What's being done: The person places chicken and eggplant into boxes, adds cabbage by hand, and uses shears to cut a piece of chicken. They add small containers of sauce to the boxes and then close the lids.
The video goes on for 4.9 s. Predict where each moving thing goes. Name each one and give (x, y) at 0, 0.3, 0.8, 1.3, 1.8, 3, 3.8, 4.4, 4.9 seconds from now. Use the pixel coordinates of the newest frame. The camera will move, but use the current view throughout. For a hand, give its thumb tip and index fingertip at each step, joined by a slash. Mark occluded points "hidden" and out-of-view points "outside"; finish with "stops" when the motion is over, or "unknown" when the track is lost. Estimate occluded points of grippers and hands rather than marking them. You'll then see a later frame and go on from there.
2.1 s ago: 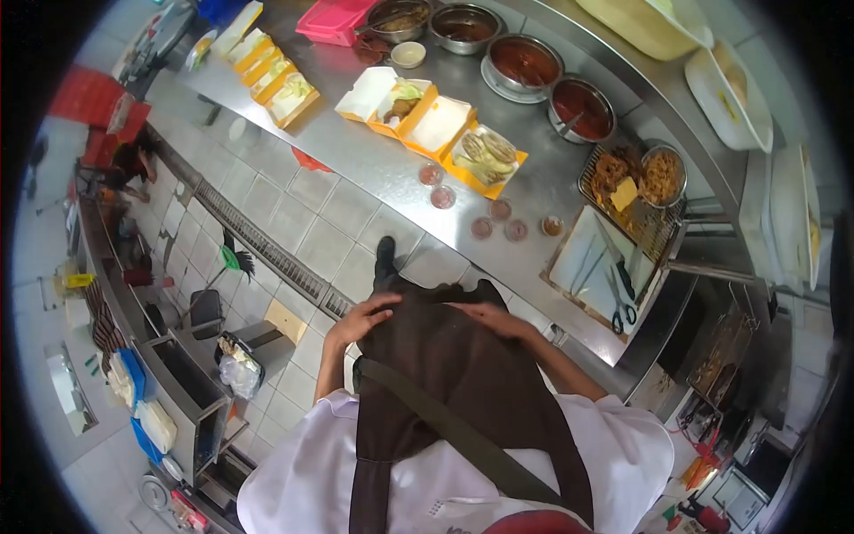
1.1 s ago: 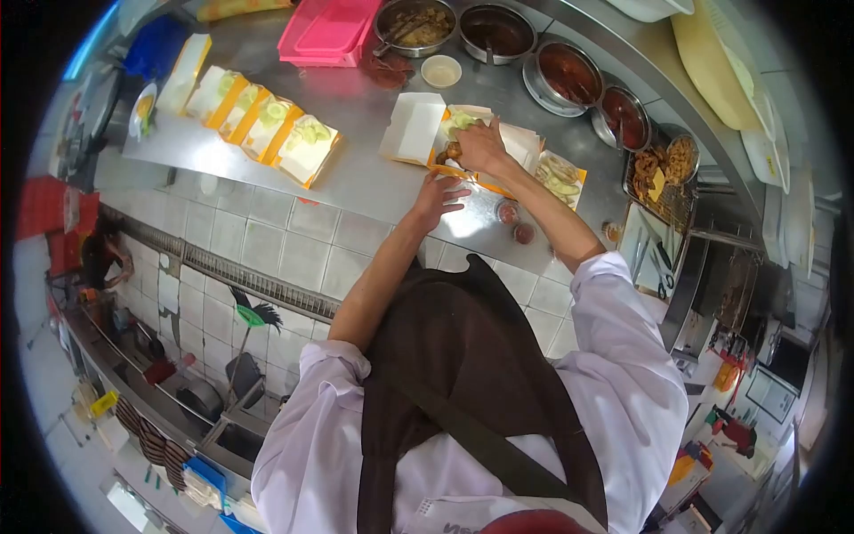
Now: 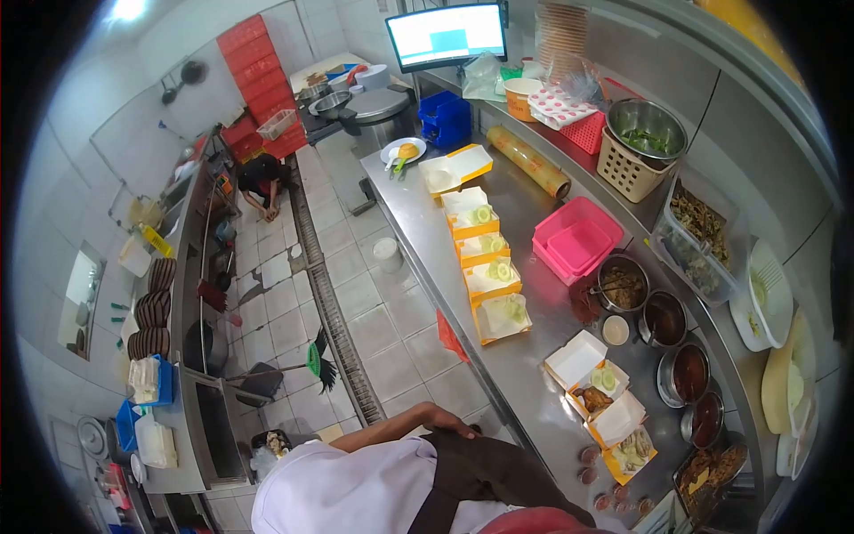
small cup of red sauce: (602, 502) (602, 502) (602, 502) (621, 502) (621, 378) (617, 380) (614, 388) stops
small cup of red sauce: (588, 455) (588, 455) (588, 455) (588, 455) (588, 455) (588, 455) (588, 455) (591, 451) (577, 431)
small cup of red sauce: (587, 475) (587, 475) (587, 475) (587, 475) (587, 475) (587, 475) (587, 475) (594, 497) (592, 439)
left hand: (472, 434)/(479, 435) (462, 433)/(467, 429) (520, 475)/(526, 472) (520, 479)/(518, 478) (593, 383)/(603, 371) (599, 377)/(605, 368) (591, 381)/(600, 374) (578, 460)/(600, 460) (574, 453)/(588, 442)
right hand: (549, 455)/(549, 455) (553, 470)/(556, 471) (589, 513)/(604, 515) (618, 498)/(627, 500) (623, 385)/(632, 377) (624, 376)/(626, 371) (618, 468)/(638, 468) (595, 495)/(611, 497) (587, 424)/(603, 424)

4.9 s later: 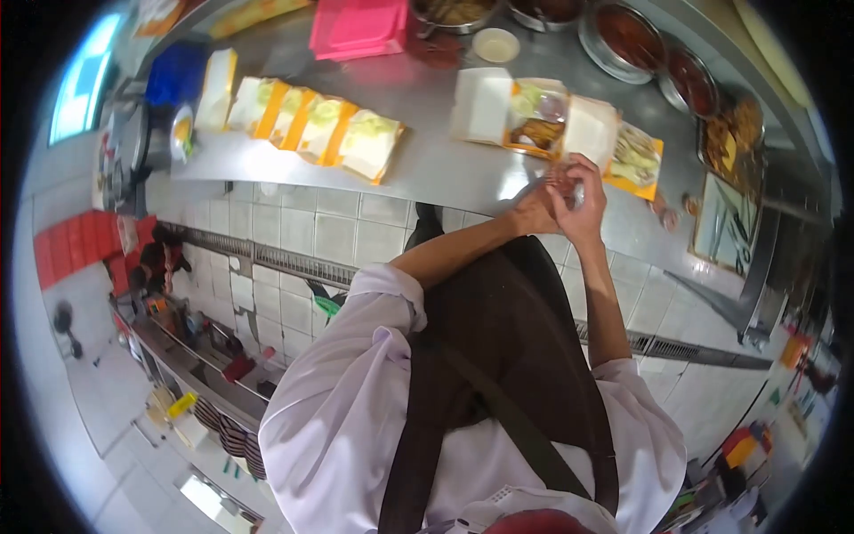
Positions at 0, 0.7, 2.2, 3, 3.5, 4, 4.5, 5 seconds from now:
small cup of red sauce: (554, 182) (324, 121) (336, 115) stops
small cup of red sauce: (574, 191) (392, 136) stops
small cup of red sauce: (657, 204) hidden (661, 195) (264, 95) (263, 99) (258, 95) hidden hidden
small cup of red sauce: (667, 218) hidden (702, 251) (298, 103) (294, 106) (290, 110) hidden hidden
metal tongs: (718, 227) (718, 227) (718, 227) (718, 227) (718, 227) (718, 227) (738, 244) (725, 212)
left hand: (570, 210)/(575, 187) (343, 123)/(338, 119) (652, 209)/(663, 202) (269, 96)/(260, 87) (269, 100)/(265, 91) (252, 108)/(244, 101) (327, 120)/(309, 122) (503, 178)/(500, 164)
right hand: (552, 180)/(570, 169) (389, 150)/(392, 134) (695, 235)/(708, 242) (295, 122)/(294, 106) (298, 113)/(309, 103) (355, 128)/(357, 115) (729, 254)/(739, 255) (729, 226)/(729, 233)

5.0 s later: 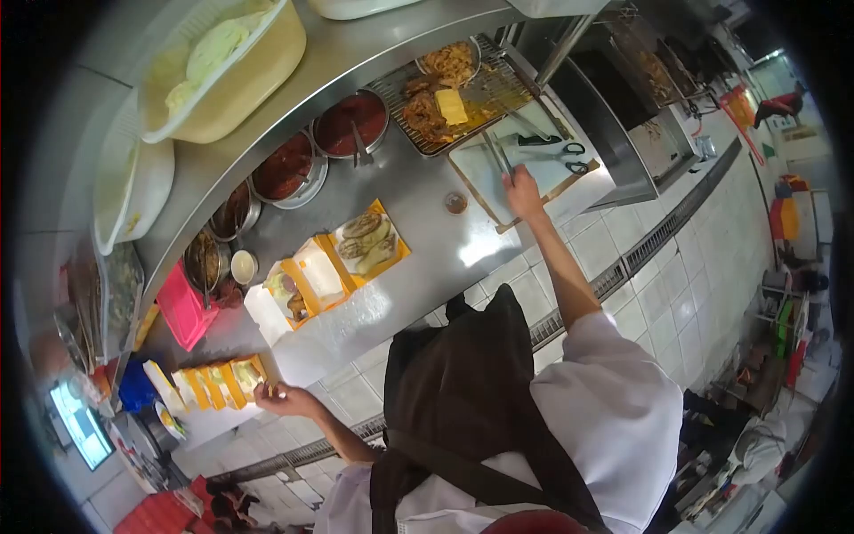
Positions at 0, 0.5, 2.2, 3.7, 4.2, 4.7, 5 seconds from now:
metal tongs: (498, 158) (475, 114) (458, 137) (276, 356) (436, 150) (458, 141) (455, 144)
yellow tofu slab: (451, 107) (451, 106) (452, 89) (323, 272) stops
left hand: (274, 382)/(264, 380) (399, 191)/(400, 168) (453, 97)/(421, 88) (346, 288)/(323, 275) (346, 282)/(320, 270) (342, 295)/(322, 286) (352, 303)/(332, 292)
right hand: (504, 170)/(516, 171) (473, 131)/(477, 131) (483, 120)/(475, 123) (346, 312)/(356, 299) (473, 138)/(479, 127) (471, 130)/(469, 120) (469, 133)/(471, 124)

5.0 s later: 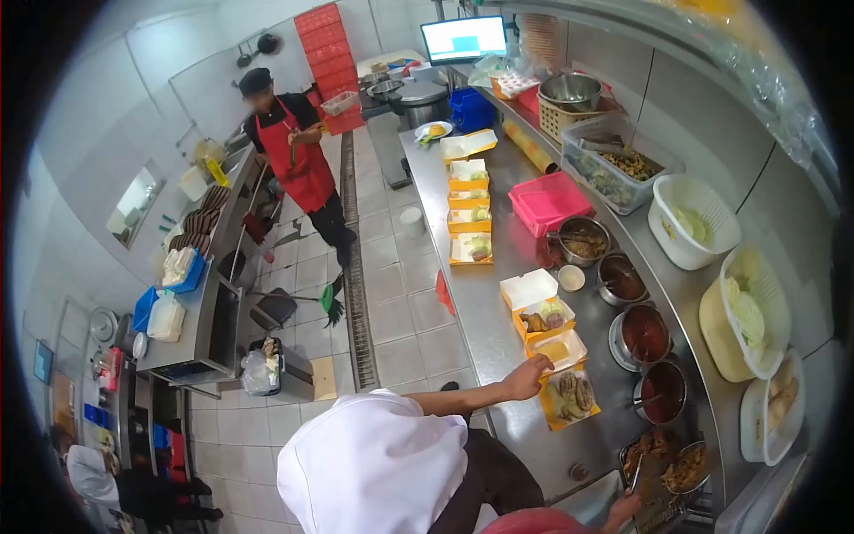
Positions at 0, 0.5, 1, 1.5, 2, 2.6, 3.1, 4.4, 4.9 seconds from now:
metal tongs: (635, 475) (650, 468) (549, 276) (478, 206) (468, 192) (462, 216) (541, 267) (643, 472) (519, 282)
fried chicken piece: (643, 451) (654, 443) (536, 246) (465, 212) (457, 196) (466, 216) hidden (463, 217) (463, 217)
fried chicken piece: hidden hidden hidden hidden hidden hidden hidden (667, 444) (522, 264)
left hand: (536, 378)/(551, 365) (528, 362)/(537, 349) (453, 261)/(455, 250) (441, 215)/(442, 214) (445, 195)/(446, 192) (462, 215)/(461, 215) (471, 221)/(479, 222) (492, 282)/(499, 271) (439, 249)/(442, 243)
right hand: (630, 484)/(635, 486) (638, 482)/(639, 479) (551, 295)/(546, 293) (490, 209)/(493, 205) (487, 194)/(483, 184) (476, 225)/(477, 210) (528, 280)/(541, 285) (633, 476)/(632, 473) (515, 298)/(513, 296)

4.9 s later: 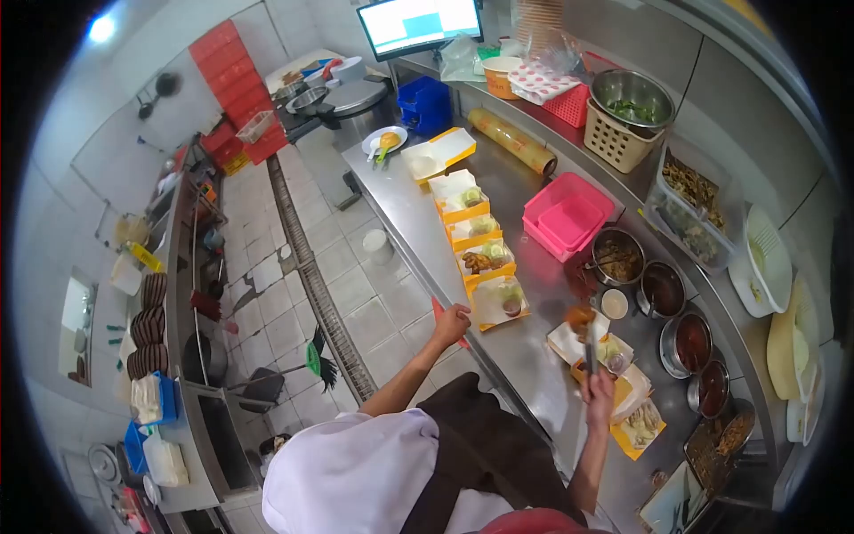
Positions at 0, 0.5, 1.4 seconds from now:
metal tongs: (591, 350) (527, 320) hidden
fried chicken piece: (580, 320) (498, 301) (489, 305)
right hand: (593, 372)/(587, 367) (536, 333)/(539, 328) (524, 296)/(522, 287)

